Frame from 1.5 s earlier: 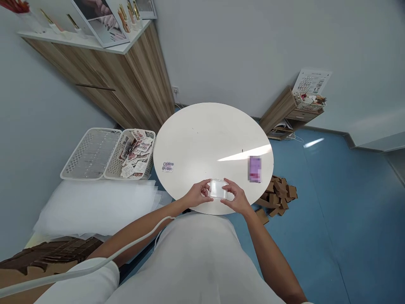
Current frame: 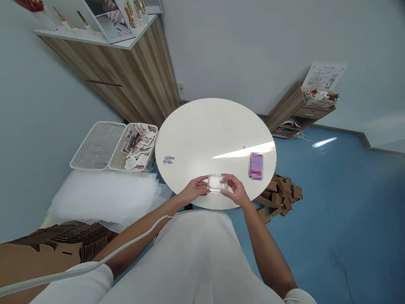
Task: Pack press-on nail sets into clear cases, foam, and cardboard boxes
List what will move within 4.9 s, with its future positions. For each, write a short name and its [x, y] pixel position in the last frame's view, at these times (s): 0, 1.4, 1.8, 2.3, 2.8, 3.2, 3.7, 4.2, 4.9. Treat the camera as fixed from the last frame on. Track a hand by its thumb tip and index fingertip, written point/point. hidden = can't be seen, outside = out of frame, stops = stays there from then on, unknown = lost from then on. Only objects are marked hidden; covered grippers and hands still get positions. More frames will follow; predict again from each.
clear plastic hinged case: [217, 182] [216, 184] [215, 180] [215, 179] [215, 169] stops
card of purple press-on nails: [169, 160] [169, 160] [169, 160] [169, 160] [169, 160] [169, 160] [169, 160] [171, 162] [195, 172]
left hand: [210, 191]/[211, 177] [211, 193]/[208, 187] [210, 193]/[208, 184] [211, 196]/[209, 187] [210, 191]/[207, 181] [187, 193]/[188, 189] [165, 168]/[165, 156] [167, 168]/[170, 157] [191, 180]/[192, 165]
right hand: [222, 192]/[223, 181] [221, 194]/[222, 185] [218, 193]/[221, 183] [221, 193]/[223, 186] [221, 186]/[223, 178] [217, 195]/[217, 191] [179, 180]/[180, 171] [175, 169]/[178, 158] [200, 181]/[201, 166]

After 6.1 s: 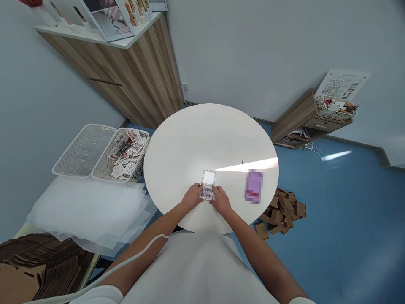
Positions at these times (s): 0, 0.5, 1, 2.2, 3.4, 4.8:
clear plastic hinged case: [207, 185] [207, 187] [202, 197] [176, 227] [197, 209] [157, 181]
card of purple press-on nails: [206, 193] [205, 194] [200, 203] [176, 228] [197, 209] [157, 181]
left hand: [202, 200]/[205, 186] [201, 201]/[201, 192] [194, 204]/[194, 196] [168, 223]/[174, 215] [190, 219]/[192, 218] [155, 190]/[155, 177]
right hand: [212, 202]/[211, 187] [210, 202]/[212, 190] [209, 206]/[211, 195] [187, 226]/[189, 216] [203, 220]/[208, 205] [158, 189]/[167, 178]

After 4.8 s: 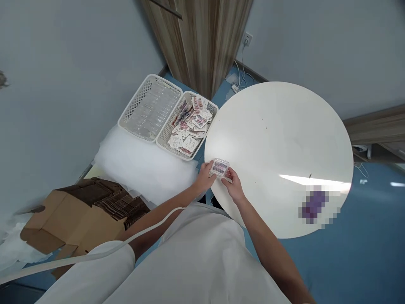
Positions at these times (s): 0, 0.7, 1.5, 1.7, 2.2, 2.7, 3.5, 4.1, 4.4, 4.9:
clear plastic hinged case: [220, 168] [218, 153] stops
card of purple press-on nails: [220, 168] [218, 153] [219, 150] stops
thin white foam sheet: [146, 166] [146, 166] [146, 166] [146, 166] [146, 166] [146, 166] [146, 166] [143, 167] [143, 174] [178, 181]
left hand: [215, 175]/[214, 160] [212, 161]/[213, 148] [205, 192]/[203, 182] [203, 197]/[201, 187] [184, 208]/[184, 197] [161, 215]/[162, 203] [172, 184]/[168, 173] [167, 185]/[158, 173] [159, 198]/[152, 185] [174, 210]/[174, 192]
right hand: [223, 179]/[228, 167] [217, 164]/[229, 152] [218, 192]/[226, 173] [217, 198]/[224, 178] [210, 198]/[215, 184] [183, 205]/[185, 196] [168, 168]/[171, 157] [153, 170]/[154, 163] [151, 180]/[154, 170] [211, 209]/[214, 195]

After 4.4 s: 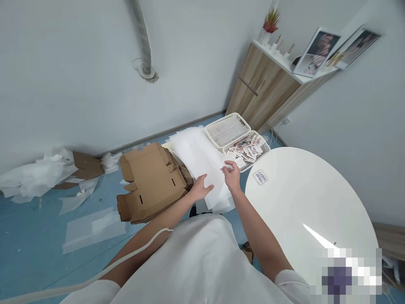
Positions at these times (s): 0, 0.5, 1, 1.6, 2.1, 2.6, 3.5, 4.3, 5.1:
clear plastic hinged case: [260, 177] [260, 177] [260, 177] [260, 177] [260, 177] [260, 177] [260, 177] [277, 216] [277, 240]
card of purple press-on nails: [260, 177] [260, 177] [260, 177] [260, 177] [260, 177] [260, 177] [260, 177] [277, 216] [277, 241]
thin white foam sheet: [205, 165] [231, 180] [266, 210] [267, 216] [263, 216] [258, 217] stops
left hand: [213, 186]/[207, 175] [228, 198]/[221, 189] [256, 217]/[257, 202] [262, 223]/[263, 212] [265, 222]/[264, 206] [267, 233]/[271, 224] [256, 186]/[253, 172] [266, 217]/[270, 212] [265, 245]/[274, 234]
right hand: [225, 168]/[225, 163] [271, 203]/[272, 196] [295, 262]/[291, 255] [293, 267]/[292, 253] [286, 263]/[290, 252] [285, 252]/[287, 241] [266, 204]/[270, 197] [277, 231]/[283, 224] [272, 254]/[278, 242]

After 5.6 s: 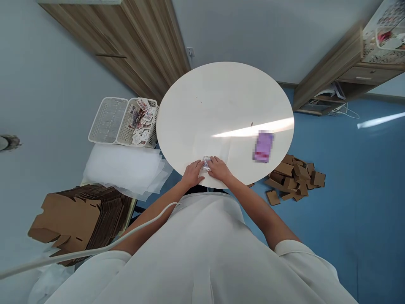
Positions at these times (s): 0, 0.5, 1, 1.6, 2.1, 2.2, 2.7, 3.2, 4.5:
clear plastic hinged case: [207, 164] [207, 168] [204, 175] [205, 167] [205, 166] hidden hidden hidden hidden
card of purple press-on nails: [207, 164] [207, 168] [204, 175] hidden hidden hidden hidden hidden hidden
left hand: [203, 178]/[204, 163] [200, 173]/[207, 167] [198, 178]/[202, 172] [198, 163]/[199, 165] [194, 162]/[198, 152] [195, 163]/[202, 159] [198, 178]/[204, 165] [197, 176]/[201, 170] [199, 174]/[207, 162]
right hand: [210, 171]/[206, 165] [211, 179]/[209, 166] [212, 181]/[209, 174] [214, 166]/[212, 166] [219, 163]/[216, 156] [214, 167]/[209, 163] [207, 178]/[206, 168] [203, 176]/[206, 172] [214, 168]/[220, 163]

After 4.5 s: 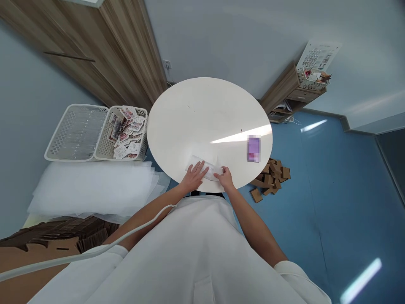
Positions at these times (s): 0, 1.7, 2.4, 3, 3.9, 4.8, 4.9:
thin white foam sheet: [206, 168] [194, 170] [200, 164] [200, 164] [199, 171] [203, 163] [202, 163]
right hand: [215, 173]/[220, 167] [200, 181]/[202, 169] [198, 181]/[201, 169] [201, 176]/[201, 169] [202, 181]/[201, 175] [208, 170]/[214, 162] [208, 171]/[214, 163]

